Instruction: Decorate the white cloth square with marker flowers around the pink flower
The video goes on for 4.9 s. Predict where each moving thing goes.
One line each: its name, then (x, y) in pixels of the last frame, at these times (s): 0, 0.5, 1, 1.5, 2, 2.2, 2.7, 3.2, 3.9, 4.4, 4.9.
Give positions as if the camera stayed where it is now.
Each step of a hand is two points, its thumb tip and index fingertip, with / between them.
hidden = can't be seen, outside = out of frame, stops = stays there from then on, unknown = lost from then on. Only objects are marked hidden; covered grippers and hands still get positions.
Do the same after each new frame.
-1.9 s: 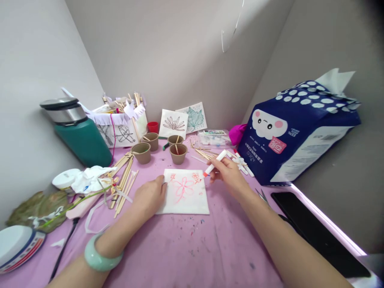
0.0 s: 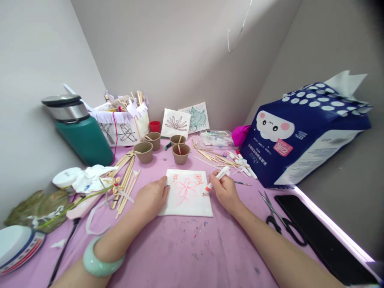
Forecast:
right hand: (210, 175)/(213, 184) (211, 175)/(213, 185) (209, 177)/(213, 187) (208, 178)/(212, 188) (206, 178)/(210, 188) (206, 178)/(209, 188) (209, 178)/(213, 187) (206, 179)/(210, 190) (205, 181)/(210, 191) (209, 178)/(213, 187) (206, 180)/(213, 190)

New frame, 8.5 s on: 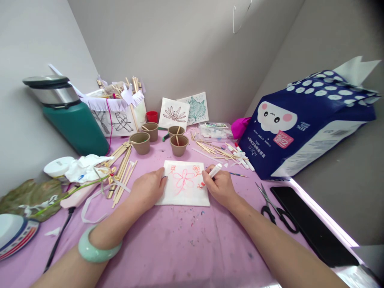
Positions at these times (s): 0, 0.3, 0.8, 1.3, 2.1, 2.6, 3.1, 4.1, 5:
right hand: (204, 172)/(210, 183) (206, 171)/(212, 181) (204, 173)/(209, 183) (202, 175)/(207, 186) (204, 172)/(209, 183) (200, 176)/(204, 188) (199, 177)/(203, 188) (208, 169)/(212, 179) (205, 174)/(210, 186)

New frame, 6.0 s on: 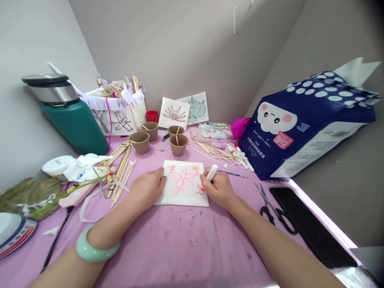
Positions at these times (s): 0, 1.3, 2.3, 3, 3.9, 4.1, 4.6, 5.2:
white marker with orange-red tip: (209, 178) (208, 177) (213, 174) (220, 165) (188, 161) (185, 166) (183, 171) (183, 171)
right hand: (202, 176)/(207, 187) (200, 175)/(205, 186) (205, 172)/(211, 183) (213, 160)/(213, 169) (180, 162)/(182, 168) (176, 163)/(178, 170) (176, 169)/(178, 176) (175, 170)/(178, 177)

